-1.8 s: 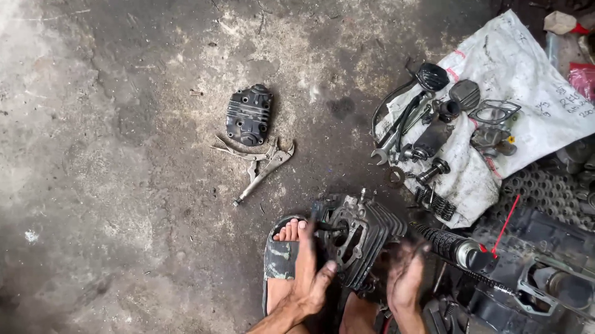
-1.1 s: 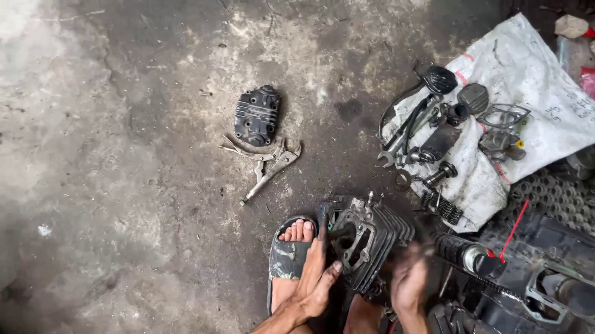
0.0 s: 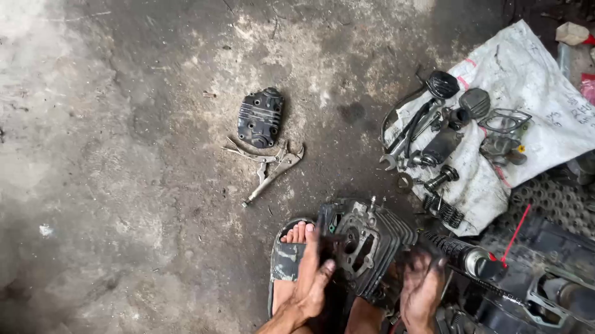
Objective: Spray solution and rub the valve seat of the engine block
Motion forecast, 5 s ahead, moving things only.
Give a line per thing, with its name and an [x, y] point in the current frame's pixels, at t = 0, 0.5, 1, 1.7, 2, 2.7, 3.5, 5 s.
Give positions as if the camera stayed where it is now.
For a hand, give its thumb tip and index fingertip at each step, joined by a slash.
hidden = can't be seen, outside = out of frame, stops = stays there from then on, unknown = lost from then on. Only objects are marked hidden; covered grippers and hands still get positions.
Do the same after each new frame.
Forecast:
left hand: [331, 262]/[318, 220] [340, 251]/[334, 225] [340, 255]/[334, 230] [365, 287]/[344, 231] [368, 281]/[325, 214] [381, 283]/[329, 217] [357, 275]/[322, 218] [366, 279]/[324, 213]
right hand: [440, 263]/[424, 247] [403, 272]/[398, 262] [403, 269]/[399, 275] [372, 264]/[388, 242] [375, 260]/[413, 229] [373, 254]/[411, 223] [374, 254]/[414, 222] [379, 255]/[415, 217]

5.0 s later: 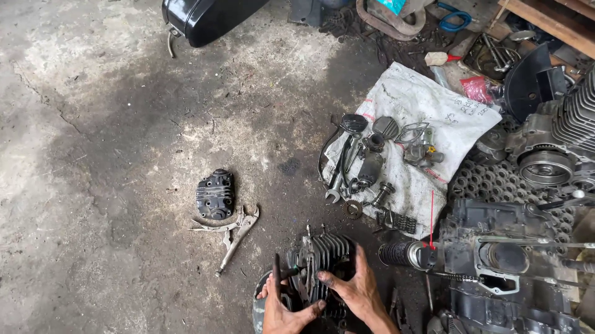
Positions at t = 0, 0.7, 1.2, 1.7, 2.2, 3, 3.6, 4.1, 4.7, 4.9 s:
finned metal cylinder head: [327, 269] [326, 269] [325, 269] [326, 271] [325, 271] [325, 270] [325, 273] [325, 274] [311, 264] [311, 264]
engine valve: [291, 273] [296, 273] [296, 272] [297, 273] [296, 272] [298, 273] [276, 278] [274, 283] [333, 296] [338, 310]
left hand: [323, 303]/[275, 256] [323, 302]/[283, 258] [322, 302]/[291, 259] [322, 303]/[281, 257] [321, 302]/[281, 257] [320, 302]/[287, 259] [289, 283]/[276, 261] [281, 290]/[280, 276] [315, 312]/[309, 289] [319, 318]/[313, 297]
right hand: [321, 275]/[351, 234] [321, 275]/[360, 238] [319, 274]/[352, 233] [319, 276]/[354, 233] [318, 275]/[352, 233] [318, 275]/[355, 233] [322, 276]/[364, 245] [323, 276]/[360, 245] [346, 298]/[341, 294] [357, 322]/[347, 302]

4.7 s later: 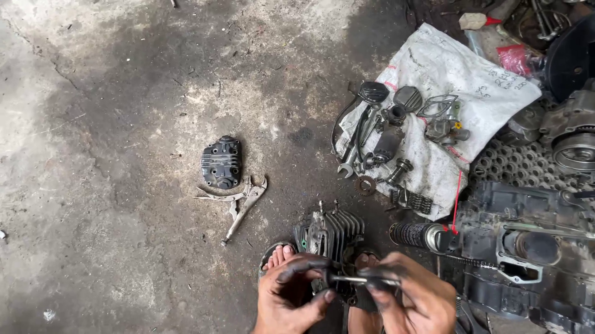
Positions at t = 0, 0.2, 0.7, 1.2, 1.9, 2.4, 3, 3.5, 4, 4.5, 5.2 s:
engine valve: [353, 278] [357, 293] [352, 293] [339, 283] [320, 239] [328, 229] [327, 228] [328, 228] [328, 228] [325, 227] [320, 224]
black spray can with red straw: [422, 236] [422, 236] [422, 236] [422, 236] [422, 243] [390, 290] [383, 290] [383, 290] [385, 291] [382, 293] [381, 297]
left hand: [332, 293]/[326, 268] [335, 299]/[329, 277] [324, 282]/[332, 271] [320, 272]/[321, 257] [321, 235]/[322, 224] [335, 228]/[334, 221] [335, 229]/[332, 222] [335, 229]/[333, 224] [340, 230]/[333, 221] [338, 229]/[327, 219] [328, 226]/[322, 217]
right hand: [370, 284]/[363, 278] [377, 307]/[369, 286] [366, 302]/[357, 288] [352, 301]/[355, 278] [419, 239]/[432, 227] [377, 288]/[378, 276] [374, 288]/[368, 272] [374, 288]/[371, 276] [376, 289]/[374, 276] [370, 286]/[370, 274] [368, 289]/[368, 280]

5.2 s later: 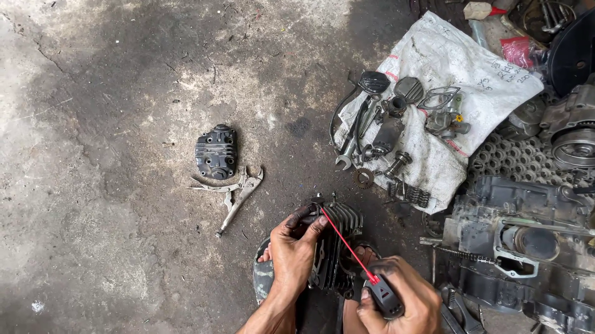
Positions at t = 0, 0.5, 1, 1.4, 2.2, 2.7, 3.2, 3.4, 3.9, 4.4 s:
engine valve: [317, 217] [312, 210] [307, 211] [305, 205] [311, 207] [307, 209] [273, 225] [275, 228] [274, 237] [283, 241]
black spray can with red straw: [380, 293] [387, 297] [388, 297] [378, 289] [381, 289] [392, 290] [412, 248] [416, 230] [408, 233] [415, 237]
left hand: [325, 219]/[320, 210] [311, 214]/[311, 207] [308, 212]/[308, 206] [311, 213]/[310, 200] [314, 215]/[315, 203] [312, 216]/[308, 203] [286, 228]/[260, 207] [284, 223]/[281, 217] [281, 228]/[275, 240] [282, 228]/[278, 231]
right hand: [367, 285]/[367, 276] [372, 294]/[369, 282] [371, 295]/[370, 283] [366, 290]/[362, 276] [365, 285]/[361, 268] [375, 286]/[378, 272] [426, 236]/[432, 230] [428, 215]/[439, 212] [401, 230]/[442, 223] [385, 266]/[407, 252]

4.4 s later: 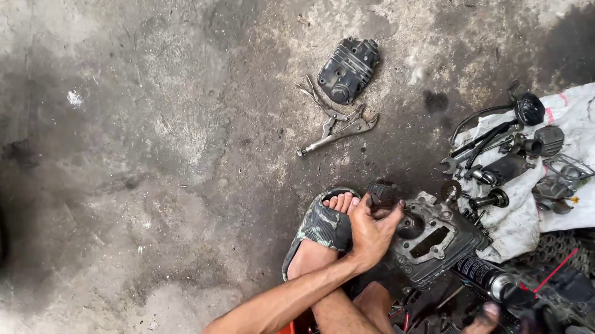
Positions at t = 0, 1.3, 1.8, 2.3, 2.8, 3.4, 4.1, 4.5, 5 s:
finned metal cylinder head: [433, 239] [430, 246] [428, 245] [431, 246] [430, 246] [430, 248] [435, 248] [434, 246] [448, 246]
engine valve: [394, 212] [392, 216] [396, 218] [397, 220] [401, 224] [401, 218] [387, 216] [387, 216] [394, 217]
left hand: [403, 201]/[394, 200] [404, 215]/[393, 208] [404, 216]/[393, 217] [405, 215]/[393, 215] [407, 222]/[398, 217] [415, 214]/[407, 215] [399, 211]/[375, 214] [400, 213]/[375, 214] [403, 214]/[382, 215]
right hand: [488, 301]/[513, 302] [449, 258]/[455, 246] [447, 257]/[460, 252] [449, 257]/[462, 251] [447, 259]/[457, 247] [443, 261]/[445, 251] [443, 255]/[450, 245] [444, 254]/[447, 246] [414, 252]/[469, 257]

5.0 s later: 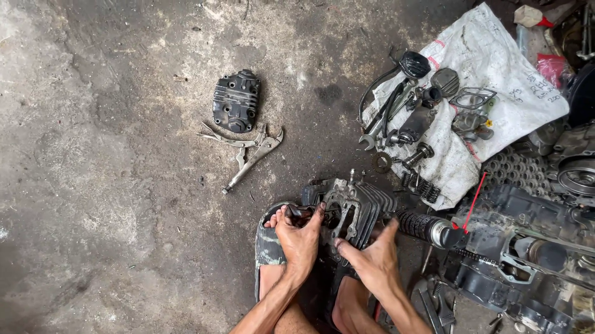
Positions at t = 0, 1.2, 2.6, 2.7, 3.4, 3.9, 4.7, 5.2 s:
finned metal cylinder head: [355, 221] [376, 217] [356, 212] [357, 210] [351, 216] [354, 208] stops
engine valve: [314, 213] [358, 207] hidden hidden hidden hidden hidden hidden
left hand: [321, 207]/[303, 216] [352, 212]/[350, 202] [355, 258]/[329, 197] [357, 259]/[328, 195] [352, 261]/[320, 196] [348, 265]/[318, 193] [343, 265]/[313, 193] [343, 266]/[311, 192]
right hand: [333, 239]/[392, 220] [392, 234]/[392, 224] [373, 213]/[371, 200] [377, 207]/[373, 195] [373, 207]/[365, 194] [384, 204]/[380, 204] [386, 204]/[394, 203] [391, 203]/[395, 209]

